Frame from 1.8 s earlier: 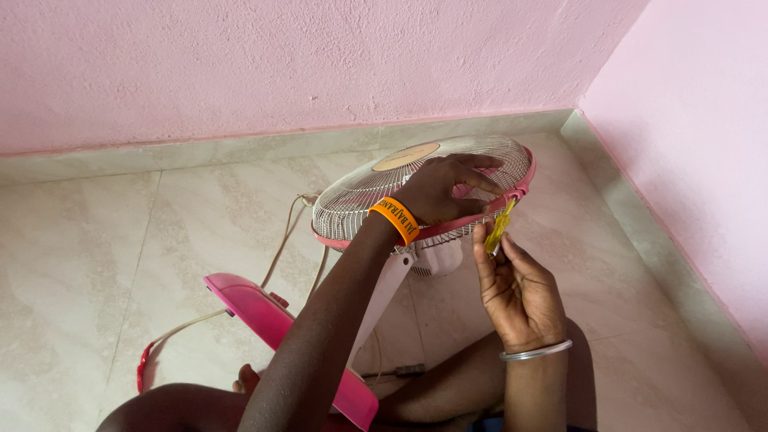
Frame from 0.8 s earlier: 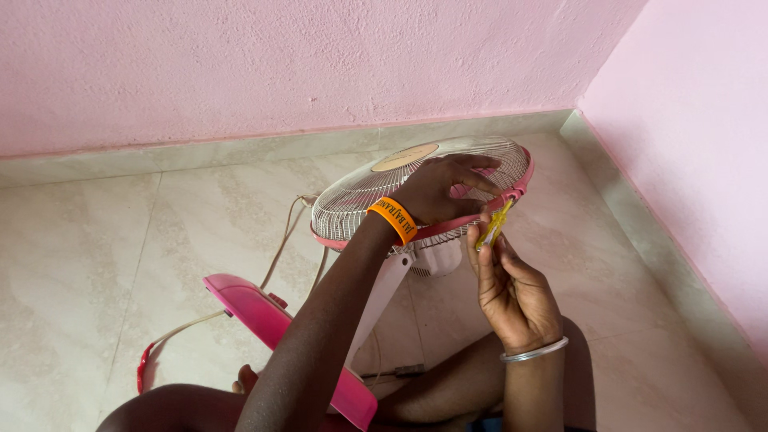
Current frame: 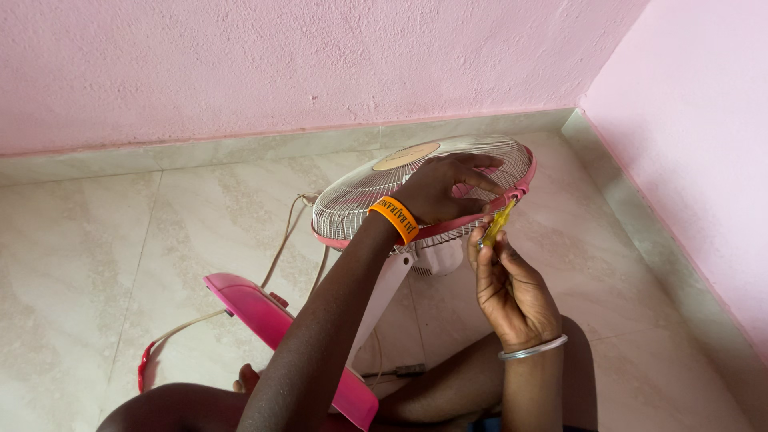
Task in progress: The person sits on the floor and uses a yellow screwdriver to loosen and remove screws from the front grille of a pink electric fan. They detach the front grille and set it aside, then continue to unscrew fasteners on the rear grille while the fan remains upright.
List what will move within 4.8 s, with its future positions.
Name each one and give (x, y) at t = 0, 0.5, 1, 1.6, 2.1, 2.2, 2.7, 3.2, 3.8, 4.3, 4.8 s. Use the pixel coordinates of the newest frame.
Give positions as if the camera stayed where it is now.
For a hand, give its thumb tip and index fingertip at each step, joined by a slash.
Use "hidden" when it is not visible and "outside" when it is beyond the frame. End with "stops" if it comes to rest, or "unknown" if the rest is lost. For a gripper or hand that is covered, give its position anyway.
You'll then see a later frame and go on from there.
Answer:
right hand: (506, 238)/(493, 221) (505, 245)/(488, 219) (503, 241)/(486, 224) (513, 242)/(489, 218) (522, 238)/(503, 223) (523, 239)/(511, 225) (518, 236)/(499, 220) (509, 242)/(490, 222) (513, 245)/(501, 232) (523, 232)/(492, 221) (516, 242)/(493, 221)

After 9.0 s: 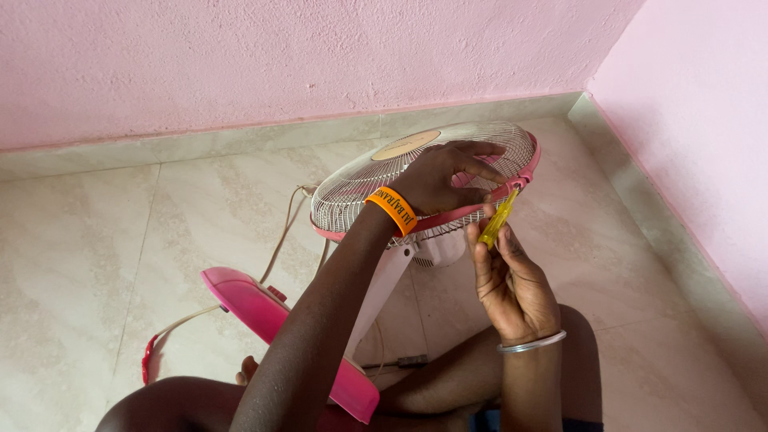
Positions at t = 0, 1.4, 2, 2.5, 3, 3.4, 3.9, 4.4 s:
right hand: (509, 231)/(490, 206) (509, 233)/(485, 213) (504, 241)/(485, 209) (504, 241)/(488, 219) (508, 242)/(488, 218) (503, 247)/(484, 217) (512, 236)/(487, 218) (506, 240)/(487, 219)

